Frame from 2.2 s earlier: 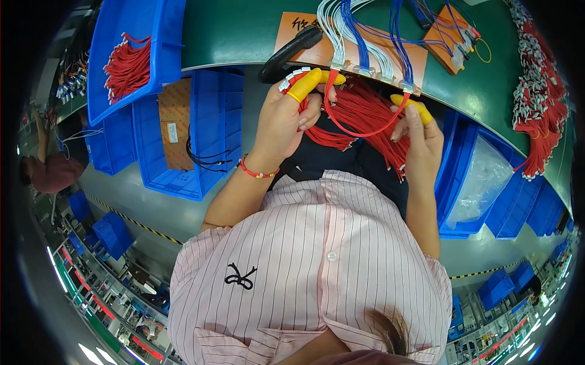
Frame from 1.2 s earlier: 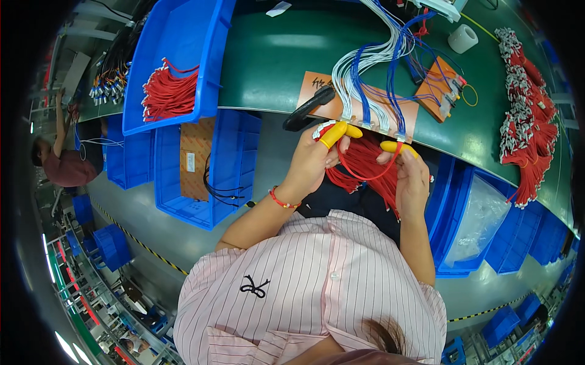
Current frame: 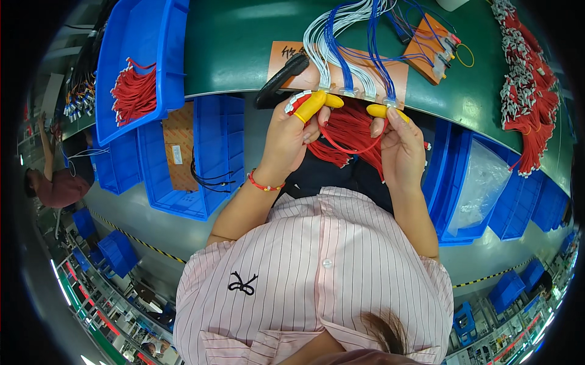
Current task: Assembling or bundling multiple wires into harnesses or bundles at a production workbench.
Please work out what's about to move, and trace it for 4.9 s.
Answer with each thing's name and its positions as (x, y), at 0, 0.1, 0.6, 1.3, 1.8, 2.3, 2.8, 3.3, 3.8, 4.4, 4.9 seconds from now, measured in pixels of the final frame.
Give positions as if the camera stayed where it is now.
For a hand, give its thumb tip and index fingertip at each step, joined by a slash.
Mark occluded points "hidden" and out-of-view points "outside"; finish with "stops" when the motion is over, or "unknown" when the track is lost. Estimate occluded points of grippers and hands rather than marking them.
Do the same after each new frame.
bundle of red wires with white connectors: (316, 148) (316, 147) (320, 149) (335, 191) (332, 160) (317, 151) (319, 148) (320, 146) (312, 152) (311, 153) (317, 149)
red cable with white connectors: (354, 152) (354, 152) (359, 153) (363, 162) hidden hidden hidden hidden hidden hidden hidden
red cable with white connectors: hidden hidden hidden hidden (374, 134) (367, 134) (357, 150) (350, 159) (352, 155) (351, 152) (356, 153)
left hand: (314, 98)/(332, 103) (314, 98)/(333, 103) (318, 96)/(340, 102) (336, 137)/(343, 162) (339, 133)/(352, 119) (316, 108)/(330, 109) (320, 102)/(330, 100) (319, 98)/(332, 96) (311, 104)/(332, 105) (307, 105)/(328, 104) (318, 96)/(339, 102)
right hand: (397, 111)/(375, 108) (397, 110)/(376, 107) (363, 118)/(366, 109) (370, 125)/(373, 117) (365, 135)/(367, 126) (413, 133)/(407, 126) (393, 141)/(384, 131) (386, 127)/(373, 122) (395, 111)/(379, 111) (385, 122)/(378, 115) (370, 124)/(365, 115)

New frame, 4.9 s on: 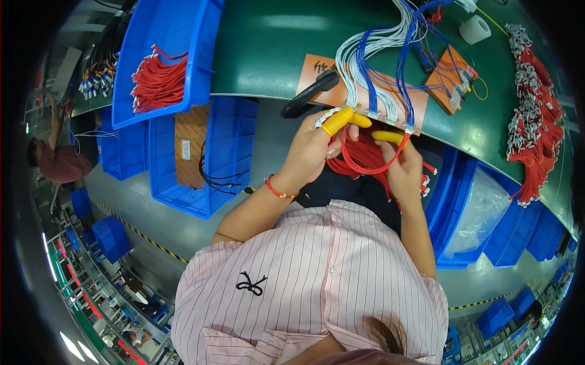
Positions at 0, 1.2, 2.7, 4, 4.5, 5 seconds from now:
bundle of red wires with white connectors: (335, 163) (327, 170) (319, 203) (300, 203) (165, 82) hidden
red cable with white connectors: hidden hidden hidden (376, 181) (361, 177) (369, 172)
left hand: (341, 113)/(360, 121) (326, 123)/(346, 128) (284, 137)/(308, 157) (219, 228)/(232, 203) (161, 56)/(159, 42) (341, 161)/(351, 144)
right hand: (385, 144)/(381, 135) (410, 137)/(398, 132) (353, 173)/(380, 141) (347, 171)/(352, 154) (348, 170)/(353, 164) (362, 169)/(362, 164)

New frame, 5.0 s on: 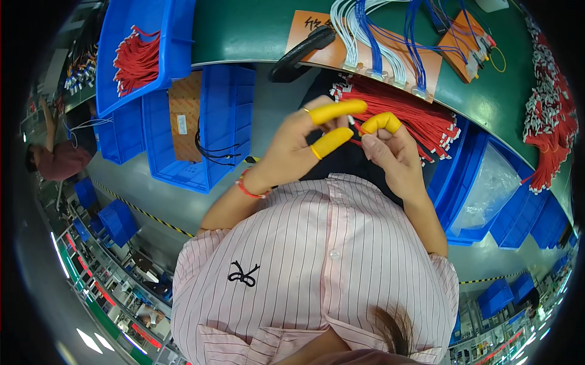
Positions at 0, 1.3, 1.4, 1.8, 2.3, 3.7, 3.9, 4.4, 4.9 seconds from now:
red cable with white connectors: (375, 141) (371, 140) (372, 140) (370, 142) (370, 148) (333, 101) (338, 129) (340, 123) (325, 137)
red cable with white connectors: hidden hidden hidden hidden hidden (365, 134) (381, 127) (369, 147) (376, 145)
left hand: (342, 128)/(353, 109) (343, 75)/(362, 84) (341, 75)/(361, 83) (329, 82)/(349, 83) (331, 78)/(351, 82) (352, 102)/(366, 108) (347, 86)/(359, 92) (344, 76)/(358, 80) (322, 87)/(346, 84)
right hand: (367, 138)/(367, 132) (417, 112)/(408, 103) (421, 109)/(411, 101) (422, 106)/(412, 100) (427, 107)/(415, 98) (369, 141)/(366, 127) (415, 147)/(412, 137) (419, 118)/(404, 110) (422, 106)/(408, 103)

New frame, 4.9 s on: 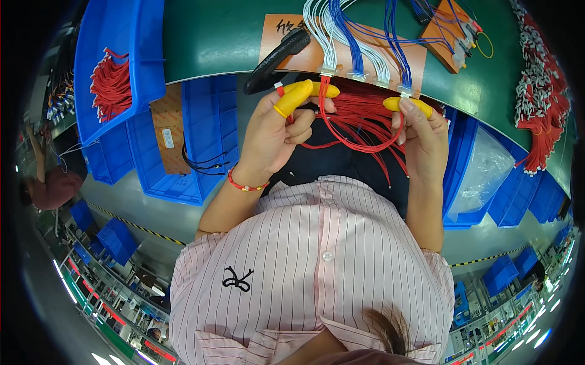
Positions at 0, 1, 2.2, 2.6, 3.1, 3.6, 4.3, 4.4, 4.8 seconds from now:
red cable with white connectors: hidden hidden (358, 151) (358, 143) (361, 145) (359, 147) (368, 160) (370, 158) hidden
bundle of red wires with white connectors: hidden hidden (317, 130) (316, 130) (304, 148) (309, 145) (318, 140) (324, 159) (322, 159)
left hand: (301, 94)/(326, 87) (328, 83)/(345, 104) (328, 88)/(341, 89) (320, 80)/(341, 86) (298, 99)/(324, 94) (301, 89)/(333, 92) (323, 94)/(346, 122) (325, 116)/(334, 155) (329, 119)/(347, 114)
right hand: (408, 102)/(393, 101) (342, 133)/(347, 124) (417, 122)/(398, 112) (406, 102)/(385, 99) (411, 102)/(391, 102) (417, 100)/(393, 98) (344, 132)/(347, 122) (350, 130)/(355, 123) (362, 133)/(368, 127)

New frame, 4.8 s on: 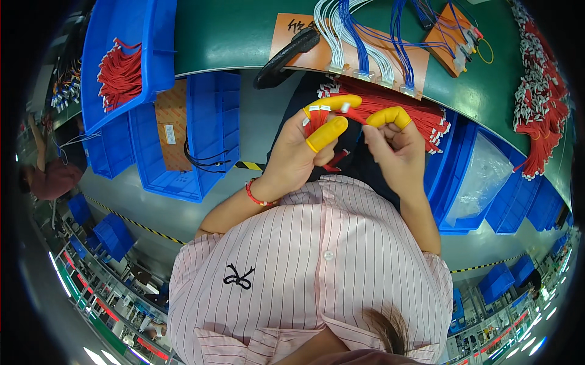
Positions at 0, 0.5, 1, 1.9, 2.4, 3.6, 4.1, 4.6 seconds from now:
bundle of red wires with white connectors: (325, 155) (322, 132) (322, 131) (308, 147) (315, 133) (325, 141) (320, 130) (315, 134)
red cable with white connectors: (370, 124) (374, 138) (351, 149) (356, 152) (361, 149) hidden hidden hidden
red cable with white connectors: hidden hidden hidden hidden hidden (373, 130) (361, 140) (361, 143)
left hand: (333, 116)/(351, 113) (330, 86)/(347, 89) (328, 86)/(344, 86) (309, 95)/(336, 101) (321, 75)/(347, 86) (331, 92)/(351, 97) (330, 84)/(340, 84) (320, 80)/(343, 83)
right hand: (365, 132)/(370, 127) (423, 137)/(419, 128) (393, 118)/(381, 108) (414, 104)/(398, 100) (402, 112)/(390, 104) (388, 139)/(386, 126) (405, 129)/(397, 118) (412, 104)/(401, 100)

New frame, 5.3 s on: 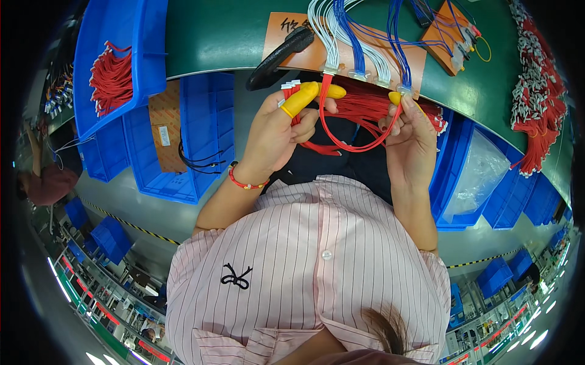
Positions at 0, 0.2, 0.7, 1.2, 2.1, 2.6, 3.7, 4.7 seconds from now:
bundle of red wires with white connectors: (306, 143) (311, 136) (321, 129) (337, 204) (319, 130) (319, 130) (309, 137) (324, 159)
red cable with white connectors: (356, 150) (358, 146) (365, 146) (358, 207) hidden hidden hidden hidden
red cable with white connectors: hidden hidden hidden hidden (362, 152) (354, 139) (359, 139) hidden
left hand: (306, 89)/(333, 93) (315, 78)/(343, 89) (331, 76)/(351, 97) (341, 137)/(347, 165) (324, 81)/(337, 88) (321, 77)/(339, 82) (305, 80)/(332, 81) (334, 118)/(349, 120)
right hand: (413, 102)/(399, 96) (409, 104)/(395, 98) (359, 106)/(363, 97) (372, 117)/(377, 109) (411, 145)/(402, 132) (409, 105)/(396, 99) (410, 103)/(396, 94) (368, 120)/(372, 111)

